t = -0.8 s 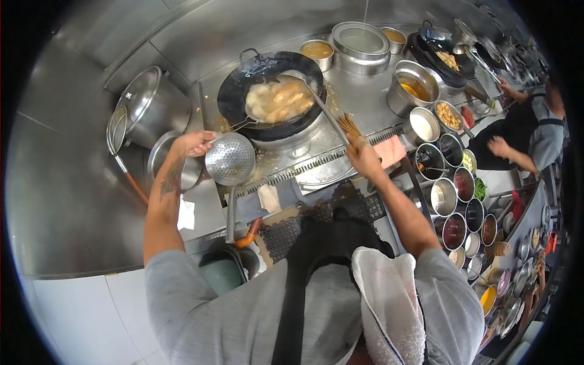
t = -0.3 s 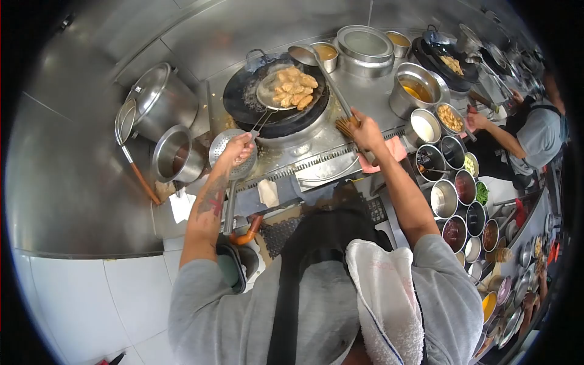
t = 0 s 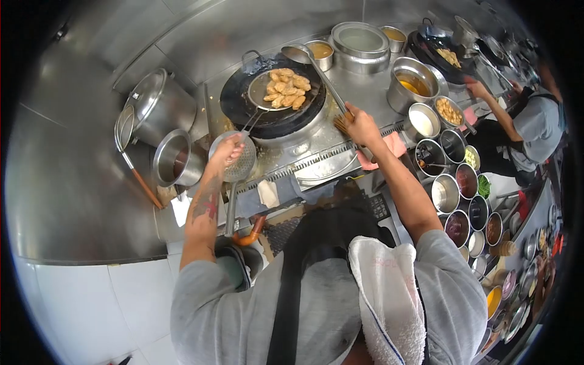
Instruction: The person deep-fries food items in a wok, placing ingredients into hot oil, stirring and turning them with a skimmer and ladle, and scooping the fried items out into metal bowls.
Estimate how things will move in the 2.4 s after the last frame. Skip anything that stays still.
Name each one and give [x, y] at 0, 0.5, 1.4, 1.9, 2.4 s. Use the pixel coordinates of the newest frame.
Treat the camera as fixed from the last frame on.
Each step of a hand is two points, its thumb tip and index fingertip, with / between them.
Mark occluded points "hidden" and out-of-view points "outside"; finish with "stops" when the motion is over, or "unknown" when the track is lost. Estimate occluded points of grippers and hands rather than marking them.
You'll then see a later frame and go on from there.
wire mesh skimmer: [272, 93] [267, 104] [274, 89] [252, 80] [163, 159]
long steel ladle: [326, 82] [318, 113] [316, 74] [379, 119] [381, 134]
batch of golden fried food pieces: [287, 89] [279, 100] [282, 81] [254, 69] [161, 152]
left hand: [240, 135]/[242, 135] [209, 130]/[213, 133] [259, 148]/[261, 144] [251, 149]/[253, 144] [176, 208]/[177, 209]
right hand: [346, 118]/[349, 104] [335, 160]/[339, 144] [344, 118]/[346, 101] [397, 158]/[397, 144] [371, 173]/[367, 177]

